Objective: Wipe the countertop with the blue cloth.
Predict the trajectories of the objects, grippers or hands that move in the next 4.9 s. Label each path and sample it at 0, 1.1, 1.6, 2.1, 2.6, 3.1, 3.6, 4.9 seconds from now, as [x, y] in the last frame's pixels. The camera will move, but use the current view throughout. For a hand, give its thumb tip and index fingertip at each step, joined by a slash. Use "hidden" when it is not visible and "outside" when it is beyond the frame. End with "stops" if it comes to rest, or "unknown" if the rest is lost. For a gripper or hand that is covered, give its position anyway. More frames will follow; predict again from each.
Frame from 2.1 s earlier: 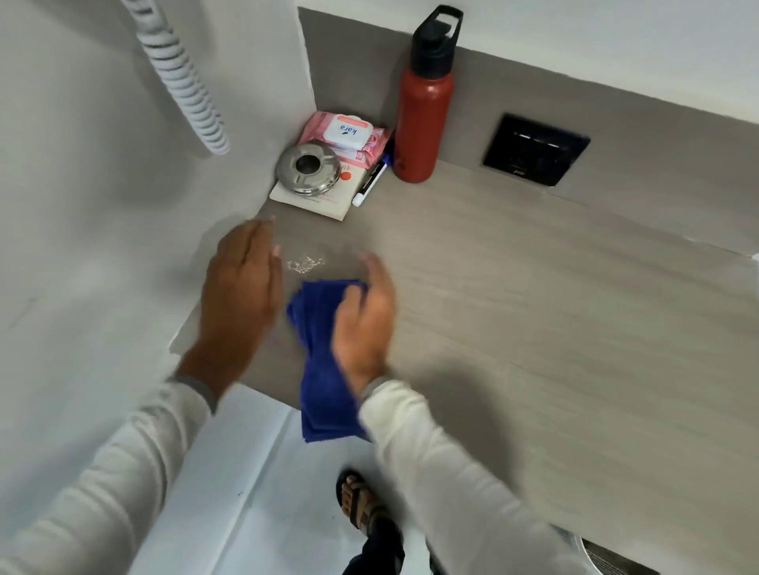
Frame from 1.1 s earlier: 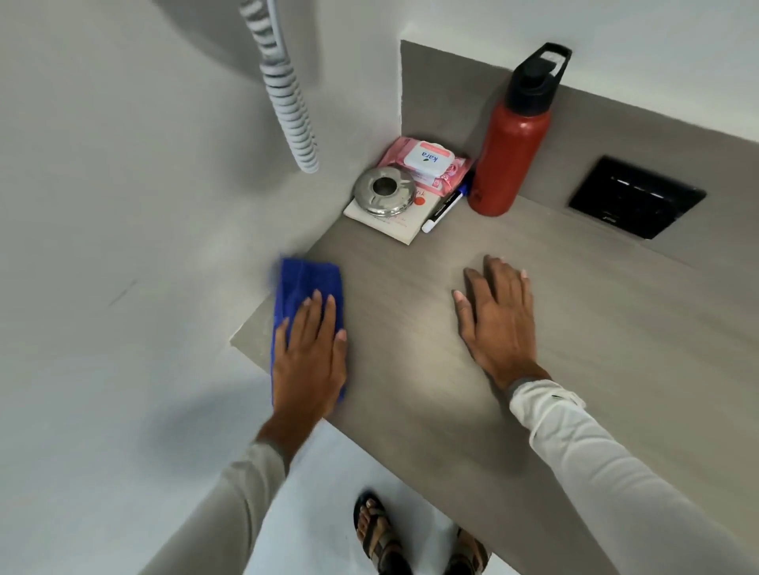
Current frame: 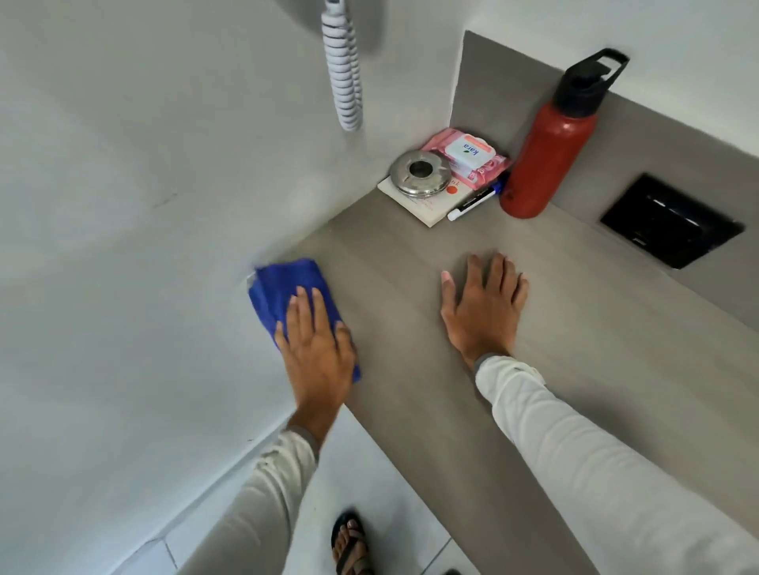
blue cloth: [304, 317] [445, 376] [503, 478] outside [671, 356] outside [578, 275] [601, 559]
left hand: [339, 327]/[317, 298] [440, 386]/[457, 349] [455, 360]/[460, 326] [510, 360]/[516, 322] [518, 347]/[520, 307] [516, 346]/[518, 309] [467, 324]/[486, 294] [470, 355]/[472, 319]
right hand: [450, 276]/[478, 261] [493, 298]/[487, 292] [465, 428]/[495, 387] outside [635, 333]/[637, 305] outside [558, 255]/[586, 229] [553, 527]/[575, 464]

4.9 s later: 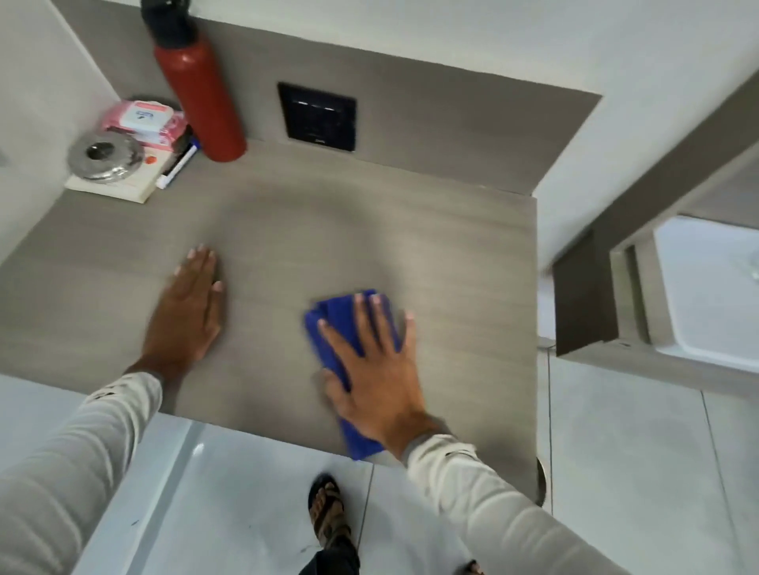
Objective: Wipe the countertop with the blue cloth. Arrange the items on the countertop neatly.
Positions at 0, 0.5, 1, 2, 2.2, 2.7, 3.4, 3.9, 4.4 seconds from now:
blue cloth: [356, 370] [530, 399] [717, 285] [691, 281] [689, 287] stops
red water bottle: [197, 83] [197, 83] [197, 83] [197, 83] [197, 83] [197, 83] [197, 83] [203, 90] [291, 146]
round steel ashtray: [104, 155] [104, 155] [104, 155] [104, 155] [104, 155] [104, 155] [109, 153] [113, 163] [175, 163]
left hand: [216, 290]/[209, 261] [483, 307]/[469, 270] [731, 314]/[708, 270] [721, 337]/[688, 282] [648, 348]/[633, 298] [197, 356]/[171, 300] [109, 167]/[92, 137] [104, 181]/[92, 165] [177, 191]/[167, 166]
right hand: [330, 374]/[327, 322] [584, 371]/[577, 349] outside [742, 273]/[722, 251] [637, 289]/[612, 254] [249, 269]/[253, 273] [186, 128]/[232, 100] [173, 121]/[218, 104] [254, 174]/[309, 143]

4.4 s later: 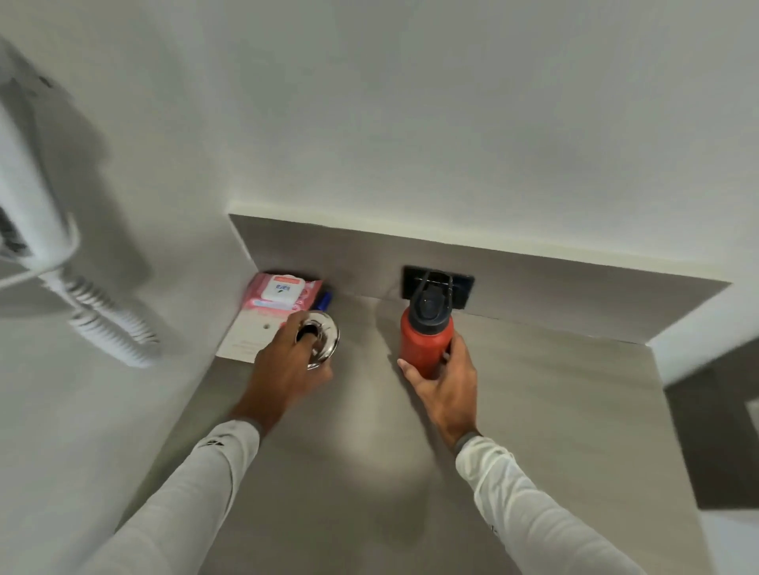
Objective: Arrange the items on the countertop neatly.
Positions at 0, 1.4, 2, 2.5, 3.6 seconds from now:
red water bottle: [427, 332] [629, 352] stops
round steel ashtray: [313, 338] [504, 356] stops
pink wet wipes pack: [282, 293] [282, 293] [282, 293] [344, 303] [287, 320]
white paperback book: [257, 330] [257, 330] [257, 330] [332, 342] [361, 346]
marker with blue cap: [323, 302] [323, 302] [323, 302] [368, 331] [404, 341]
left hand: [322, 371]/[313, 348] [485, 400]/[472, 358] [289, 351]/[278, 352] [306, 322]/[318, 294] [305, 316]/[271, 295]
right hand: [397, 361]/[440, 325] [592, 411]/[629, 400] [338, 355]/[345, 330] [342, 371]/[347, 337] [375, 388]/[379, 353]

